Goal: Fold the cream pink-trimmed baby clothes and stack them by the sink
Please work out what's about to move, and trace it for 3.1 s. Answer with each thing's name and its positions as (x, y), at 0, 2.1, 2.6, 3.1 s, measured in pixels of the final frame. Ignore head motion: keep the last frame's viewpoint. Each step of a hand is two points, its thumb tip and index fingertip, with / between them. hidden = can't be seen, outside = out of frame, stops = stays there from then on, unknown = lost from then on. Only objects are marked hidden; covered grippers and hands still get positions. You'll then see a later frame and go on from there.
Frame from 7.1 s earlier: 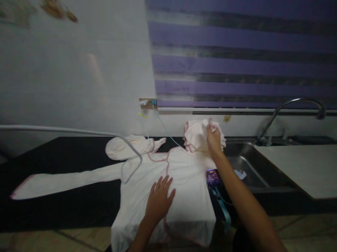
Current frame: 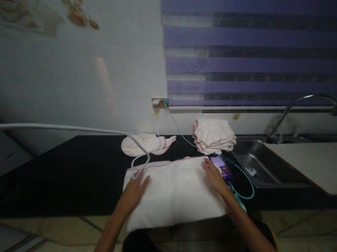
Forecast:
cream pink-trimmed long-sleeved baby garment: (175, 192) hidden hidden (187, 194)

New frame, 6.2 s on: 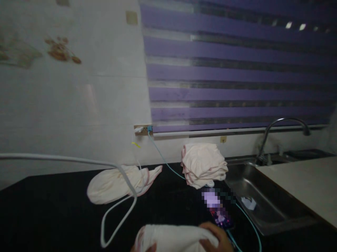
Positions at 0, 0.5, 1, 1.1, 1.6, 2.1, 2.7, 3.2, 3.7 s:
cream pink-trimmed long-sleeved baby garment: (176, 239) (207, 154) (203, 163) (203, 163) (201, 162) (201, 159) stops
right hand: (198, 241)/(198, 231) (218, 133)/(218, 131) (198, 153)/(198, 148) (198, 152)/(199, 147) (198, 152)/(199, 147) (197, 144)/(197, 142) (171, 193)/(172, 203) (172, 191)/(175, 203) (172, 191)/(178, 200)

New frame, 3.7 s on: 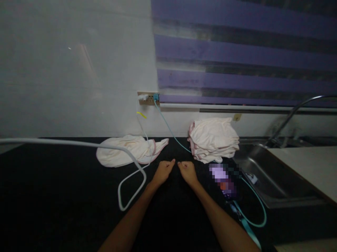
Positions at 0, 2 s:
crumpled cream pink-trimmed baby garment: (129, 150) (157, 168)

